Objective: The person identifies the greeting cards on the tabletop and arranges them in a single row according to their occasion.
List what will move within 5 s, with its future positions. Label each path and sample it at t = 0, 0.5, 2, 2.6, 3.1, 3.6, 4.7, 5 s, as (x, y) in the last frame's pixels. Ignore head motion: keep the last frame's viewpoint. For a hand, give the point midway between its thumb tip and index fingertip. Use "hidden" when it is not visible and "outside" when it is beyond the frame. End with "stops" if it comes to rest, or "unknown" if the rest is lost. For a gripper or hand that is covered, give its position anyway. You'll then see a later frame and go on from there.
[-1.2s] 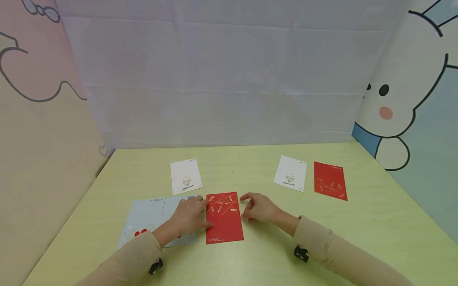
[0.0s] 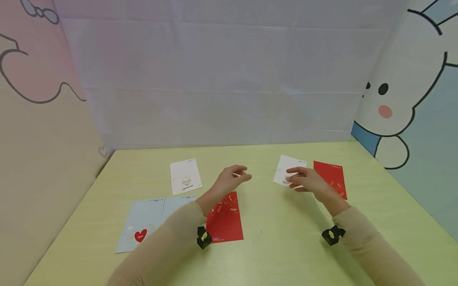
red greeting card with gold pattern: (331, 178) (331, 178) (331, 178) (330, 179) (329, 181) (325, 183) stops
left hand: (248, 173) (266, 171) (314, 185) (319, 186) (319, 186) (318, 189) (315, 188) (313, 188)
right hand: (286, 175) (314, 167) (352, 181) (349, 183) (347, 184) (343, 186) (337, 185) (335, 181)

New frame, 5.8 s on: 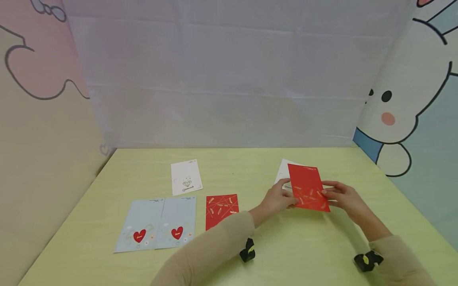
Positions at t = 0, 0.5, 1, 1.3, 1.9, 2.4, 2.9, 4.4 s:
red greeting card with gold pattern: (308, 188) (297, 187) (288, 190) (283, 191) (268, 203) (261, 212) (260, 215) (257, 218)
left hand: (295, 189) (282, 188) (273, 191) (267, 193) (253, 208) (246, 220) (244, 221) (244, 223)
right hand: (322, 186) (312, 186) (302, 190) (297, 190) (283, 199) (275, 206) (273, 211) (270, 212)

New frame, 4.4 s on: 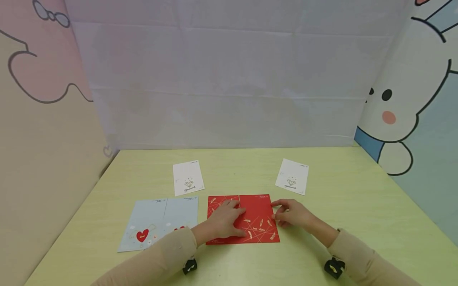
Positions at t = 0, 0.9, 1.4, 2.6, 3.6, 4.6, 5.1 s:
left hand: (246, 223) (249, 219) (256, 201) (264, 173) (278, 174) stops
right hand: (271, 212) (274, 205) (288, 190) (314, 175) (313, 176) (310, 178) (306, 178)

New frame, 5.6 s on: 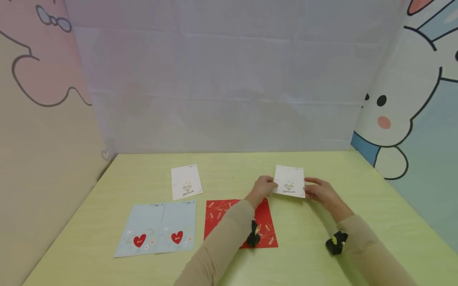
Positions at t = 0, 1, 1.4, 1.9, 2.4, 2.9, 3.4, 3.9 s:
white greeting card with diamond: (289, 181) (301, 189) (302, 197) (302, 207) (301, 214) (300, 220) stops
left hand: (276, 183) (284, 192) (286, 204) (286, 217) (284, 231) stops
right hand: (304, 183) (315, 191) (317, 197) (316, 205) (314, 212) (313, 218) stops

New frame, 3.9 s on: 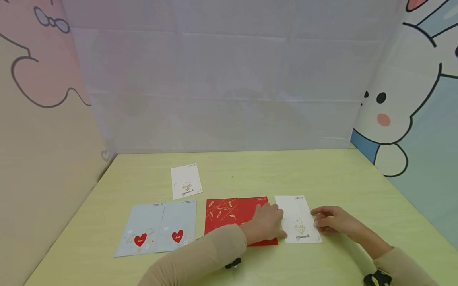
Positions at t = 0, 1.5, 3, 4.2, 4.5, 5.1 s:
left hand: (282, 229) (224, 203) (165, 181) (168, 181) stops
right hand: (312, 218) (312, 187) (258, 165) (211, 171) (204, 175) (202, 176)

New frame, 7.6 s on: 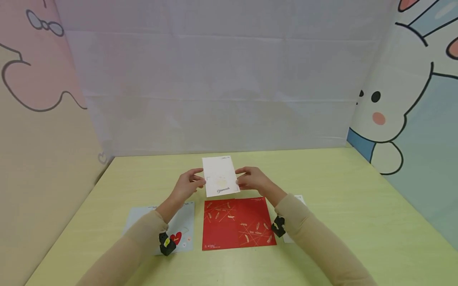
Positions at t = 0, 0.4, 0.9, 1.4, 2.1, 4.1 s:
white greeting card with diamond: (220, 176) (233, 178) (250, 183) (270, 186) (292, 193) (329, 212)
left hand: (203, 175) (215, 176) (233, 178) (254, 181) (276, 186) (311, 223)
right hand: (235, 177) (246, 180) (264, 186) (282, 191) (303, 192) unknown

